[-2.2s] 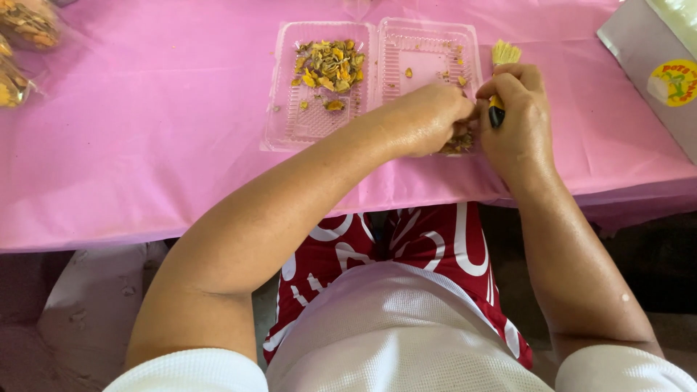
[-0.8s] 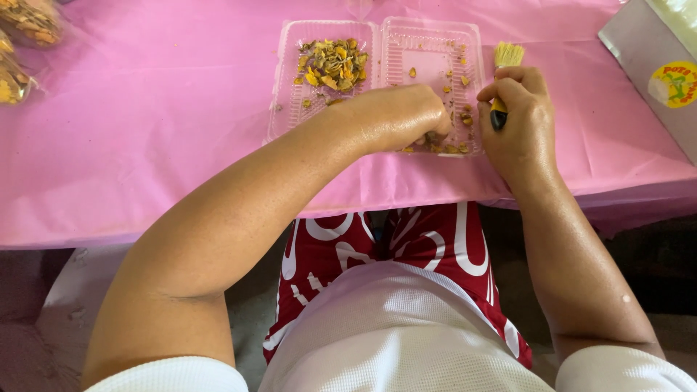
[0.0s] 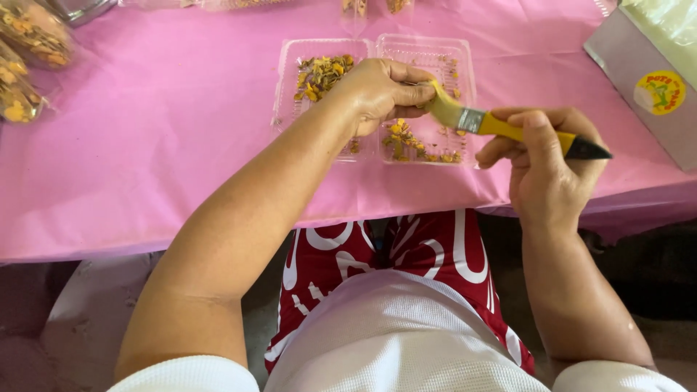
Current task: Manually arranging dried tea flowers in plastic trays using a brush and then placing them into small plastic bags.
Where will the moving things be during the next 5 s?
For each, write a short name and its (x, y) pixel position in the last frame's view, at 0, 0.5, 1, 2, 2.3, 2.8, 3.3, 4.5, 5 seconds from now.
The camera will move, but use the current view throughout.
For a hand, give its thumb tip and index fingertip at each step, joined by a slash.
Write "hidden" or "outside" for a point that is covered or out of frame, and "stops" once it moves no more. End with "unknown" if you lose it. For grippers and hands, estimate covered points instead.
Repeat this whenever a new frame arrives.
yellow-handled paintbrush: (510, 128) (516, 120) (526, 113) (468, 106) (446, 113) (495, 142) (493, 117) (491, 117) (524, 101)
pinch of dried tea flowers: hidden hidden hidden hidden hidden hidden (442, 149) (463, 153) (431, 94)
left hand: (433, 95)/(434, 81) (432, 99)/(438, 85) (413, 78)/(415, 63) (317, 80)/(338, 87) (322, 83)/(352, 89) (333, 102)/(363, 95) (420, 150)/(425, 151) (460, 147)/(457, 154) (440, 94)/(437, 87)
right hand: (528, 117)/(513, 133) (533, 105)/(518, 123) (546, 99)/(532, 113) (453, 111)/(449, 104) (441, 128)/(431, 123) (494, 160)/(476, 161) (495, 131)/(479, 126) (494, 130)/(482, 128) (554, 93)/(536, 99)

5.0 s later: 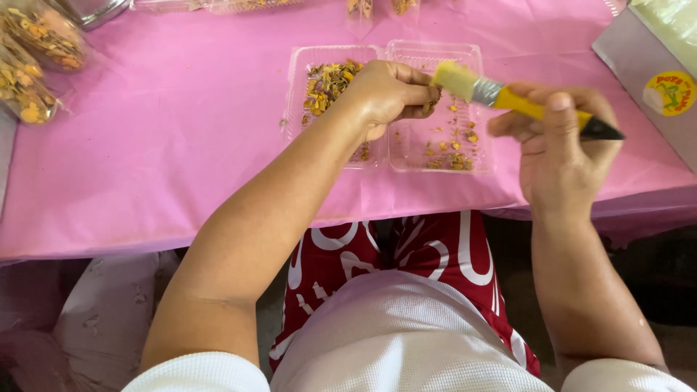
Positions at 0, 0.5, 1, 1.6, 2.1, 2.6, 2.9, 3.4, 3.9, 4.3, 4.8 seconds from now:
yellow-handled paintbrush: (523, 105) (517, 133) (571, 119) (584, 102) (511, 98) stops
pinch of dried tea flowers: (431, 96) (425, 87) (352, 73) hidden hidden hidden hidden hidden hidden hidden hidden
left hand: (440, 96)/(438, 89) (430, 87)/(432, 82) (354, 68)/(356, 72) (403, 60)/(413, 71) (463, 98)/(455, 107) (457, 102)/(467, 95) (444, 116)/(480, 87) (453, 147)/(454, 161) (439, 140)/(450, 158) (444, 150)/(460, 162) (424, 146)/(434, 166)
right hand: (553, 97)/(536, 102) (536, 119)/(515, 127) (594, 106)/(579, 123) (607, 94)/(593, 104) (490, 131)/(496, 107) (490, 129)/(497, 107) (489, 131)/(495, 107) (493, 126)/(496, 106) stops

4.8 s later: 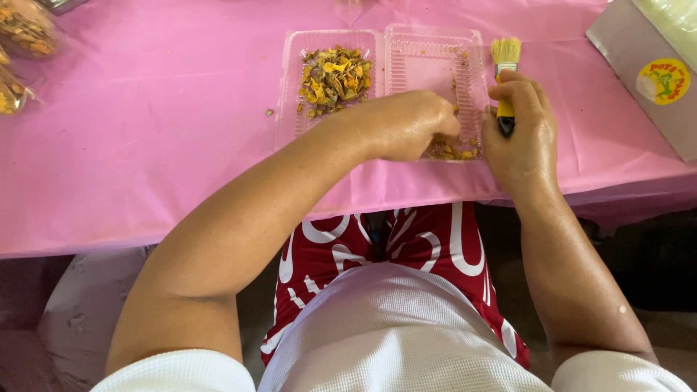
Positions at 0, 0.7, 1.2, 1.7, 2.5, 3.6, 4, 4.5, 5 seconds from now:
yellow-handled paintbrush: (505, 87) (506, 86) (504, 88) (518, 83) (537, 131) (555, 132) (556, 138) stops
pinch of dried tea flowers: hidden hidden hidden (434, 140) (418, 53) hidden hidden hidden hidden
left hand: (420, 137)/(430, 158) (424, 158)/(425, 172) (428, 153)/(417, 141) (405, 142)/(413, 148) (415, 62)/(422, 51) (438, 121)/(441, 134) (401, 148)/(411, 127) (402, 146)/(414, 157) (426, 148)/(432, 141)
right hand: (491, 117)/(492, 95) (492, 115)/(492, 95) (493, 118)/(491, 96) (504, 106)/(501, 89) (548, 130)/(544, 128) (566, 133)/(561, 137) (563, 139)/(558, 142) stops

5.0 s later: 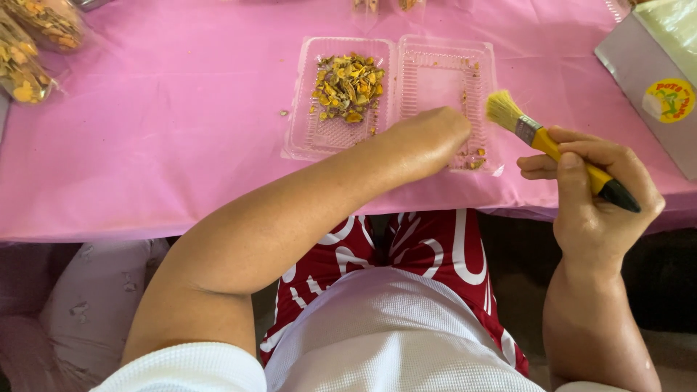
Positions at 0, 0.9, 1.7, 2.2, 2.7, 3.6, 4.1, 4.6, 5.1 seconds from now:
yellow-handled paintbrush: (559, 149) (562, 132) (582, 146) (516, 149) (480, 151) (521, 115) (521, 115) (521, 115) hidden
left hand: (436, 155)/(442, 148) (342, 57)/(360, 56) (440, 117)/(454, 132) (434, 68)/(436, 70) (342, 72)/(346, 79) (329, 76)/(324, 73) (329, 81)/(329, 71) (330, 59)/(325, 28) (451, 168)/outside
right hand: (568, 151)/(563, 154) (572, 131)/(567, 134) (592, 148)/(589, 151) (519, 153)/(512, 151) (479, 175)/(468, 165) (540, 182)/(522, 119) outside unknown

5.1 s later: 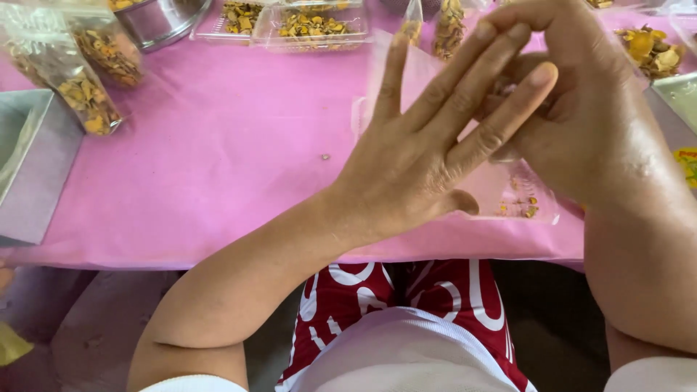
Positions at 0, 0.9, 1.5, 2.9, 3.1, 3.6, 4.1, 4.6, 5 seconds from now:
small clear zip bag: (436, 93) (493, 117) (486, 118) (470, 128) (451, 136) (387, 146) (386, 170) (353, 156) (289, 103)
left hand: (497, 225)/(536, 86) (539, 222)/(559, 119) (551, 206)/(569, 132) (476, 145)/(547, 87) (416, 163)/(519, 30) (416, 175)/(432, 7) (396, 183)/(417, 12) (371, 180)/(356, 15) (312, 133)/(269, 7)
right hand: (499, 101)/(495, 29) (554, 143)/(538, 116) (525, 190)/(526, 74) (486, 123)/(523, 95) (495, 136)/(519, 73) (450, 131)/(453, 134) (423, 189)/(404, 179) (380, 166)/(370, 161) (434, 226)/(431, 206)

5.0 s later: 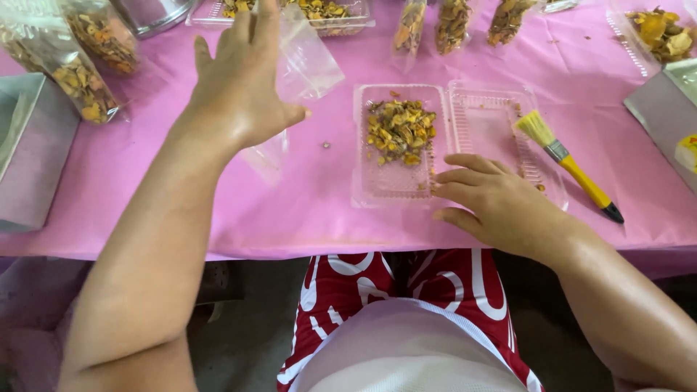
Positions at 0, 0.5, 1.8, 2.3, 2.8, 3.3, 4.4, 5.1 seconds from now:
small clear zip bag: (290, 87) (350, 78) (306, 82) (308, 86) (318, 91) (328, 92) (332, 42) (341, 24)
left hand: (314, 119)/outside (396, 107)/outside (381, 108)/(365, 7) (369, 125)/(377, 20) (375, 118)/(387, 23) (393, 121)/(376, 11) (365, 85)/outside (371, 80)/outside
right hand: (438, 215)/(435, 194) (411, 140)/(396, 109) (403, 88)/(397, 78) (411, 118)/(402, 110) (396, 98)/(397, 73) (385, 83)/(387, 82) (440, 117)/(430, 100) (348, 170)/(349, 101)

